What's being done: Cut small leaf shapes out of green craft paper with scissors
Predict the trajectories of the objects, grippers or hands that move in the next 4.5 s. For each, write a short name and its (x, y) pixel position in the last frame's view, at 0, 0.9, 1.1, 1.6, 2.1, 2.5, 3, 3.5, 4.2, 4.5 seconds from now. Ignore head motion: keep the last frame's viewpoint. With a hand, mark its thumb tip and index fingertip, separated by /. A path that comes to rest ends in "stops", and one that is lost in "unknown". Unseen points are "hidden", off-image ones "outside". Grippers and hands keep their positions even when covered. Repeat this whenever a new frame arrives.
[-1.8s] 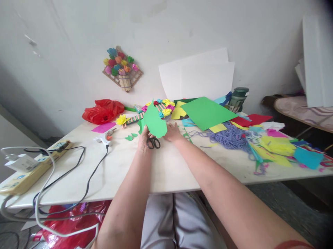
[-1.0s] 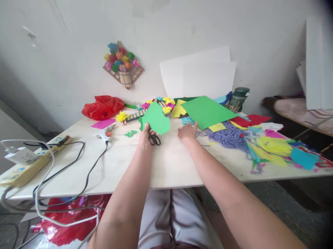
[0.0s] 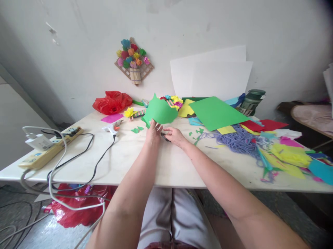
irregularly cut green paper piece: (159, 111) (163, 118) (163, 119) (169, 117) (168, 115) (168, 113) (168, 115) (167, 113) (167, 114) (169, 111)
black-handled scissors: (166, 135) (175, 136) stops
left hand: (153, 118)/(154, 122) (153, 119)/(154, 120) (154, 119)/(154, 120) (166, 122)/(166, 120) (169, 125)/(167, 121) (169, 125)/(168, 121) (168, 123)/(168, 123) (166, 122)/(167, 121) (166, 120)/(167, 122) (169, 121)/(172, 124)

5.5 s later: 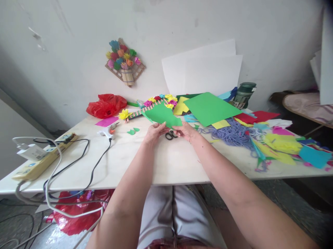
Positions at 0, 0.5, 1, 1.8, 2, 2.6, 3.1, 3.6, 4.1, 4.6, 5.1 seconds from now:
irregularly cut green paper piece: (163, 115) (162, 116) (161, 114) (171, 116) (173, 115) (175, 115) (173, 115) (173, 115) (173, 115) stops
left hand: (165, 123)/(167, 126) (166, 124)/(165, 127) (165, 122)/(166, 125) (155, 120)/(155, 124) (159, 120)/(158, 125) (166, 127)/(167, 126) (167, 128)/(167, 127) (166, 130)/(167, 126) (163, 130)/(168, 126) (160, 128)/(165, 123) (160, 126)/(166, 123)
right hand: (171, 128)/(173, 127) (171, 128)/(173, 127) (171, 122)/(171, 124) (178, 118)/(183, 121) (176, 120)/(179, 124) (173, 125)/(175, 127) (173, 125)/(176, 128) (173, 126)/(176, 128) (174, 126)/(176, 125) (172, 127)/(173, 128) (169, 126)/(171, 128)

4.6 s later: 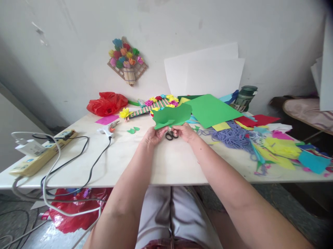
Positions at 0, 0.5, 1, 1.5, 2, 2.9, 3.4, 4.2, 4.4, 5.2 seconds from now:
irregularly cut green paper piece: (172, 116) (172, 114) (175, 113) (173, 115) (176, 113) (175, 113) (177, 113) (173, 114) (167, 113) (163, 116)
left hand: (160, 128)/(165, 123) (161, 126)/(167, 123) (166, 124)/(170, 126) (166, 122)/(168, 128) (168, 121)/(170, 129) (167, 121)/(167, 129) (168, 122)/(167, 130) (168, 125)/(164, 130) (167, 123)/(161, 129) (165, 119)/(167, 126)
right hand: (172, 128)/(174, 128) (170, 126)/(171, 129) (173, 123)/(175, 128) (172, 123)/(173, 128) (172, 122)/(176, 127) (172, 123)/(175, 128) (170, 124)/(174, 129) (176, 118)/(178, 125) (176, 119)/(175, 125) (173, 120)/(173, 123)

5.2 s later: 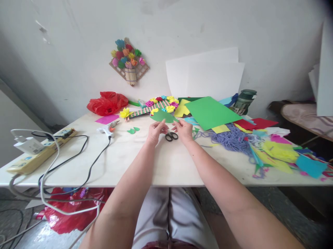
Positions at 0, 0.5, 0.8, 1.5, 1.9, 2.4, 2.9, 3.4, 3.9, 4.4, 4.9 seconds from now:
irregularly cut green paper piece: (164, 117) (161, 112) (161, 113) (149, 114) (147, 115) (145, 114) (145, 114) (147, 114) stops
black-handled scissors: (171, 136) (171, 136) (171, 136) (169, 134) (172, 132) (172, 126) (169, 129) stops
left hand: (165, 120)/(167, 127) (166, 122)/(167, 127) (168, 123)/(168, 127) (158, 121)/(159, 124) (153, 122)/(155, 119) (154, 121)/(155, 120) (155, 121)/(156, 121) (158, 121)/(159, 122) stops
right hand: (174, 121)/(173, 124) (170, 125)/(171, 126) (171, 124)/(176, 129) (171, 136)/(170, 133) (174, 135)/(172, 129) (168, 127)/(169, 128) (167, 128)/(167, 131) stops

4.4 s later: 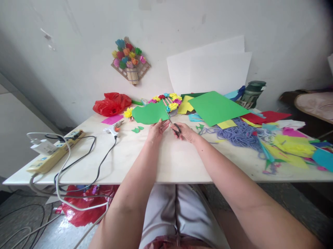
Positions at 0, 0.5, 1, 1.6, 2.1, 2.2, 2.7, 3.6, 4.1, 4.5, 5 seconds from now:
irregularly cut green paper piece: (151, 113) (151, 114) (151, 113) (152, 113) (154, 112) (154, 112) (155, 111) (156, 112) (158, 112) stops
black-handled scissors: (173, 126) (173, 126) (173, 125) (172, 127) (173, 128) (173, 128) (173, 128) (172, 130) (172, 131) stops
left hand: (162, 120)/(164, 120) (161, 120)/(162, 121) (160, 120)/(162, 121) (159, 119)/(158, 122) (158, 120)/(157, 123) (159, 120)/(158, 123) (159, 120)/(158, 123) (155, 119)/(154, 122) (155, 119)/(154, 122) (153, 119)/(153, 120) (153, 119)/(153, 119)
right hand: (171, 126)/(172, 128) (170, 127)/(173, 129) (170, 128)/(173, 130) (169, 130)/(171, 131) (169, 130)/(172, 133) (170, 130)/(172, 132) (170, 130)/(171, 132) (169, 133)/(171, 134) (170, 135)/(173, 135) stops

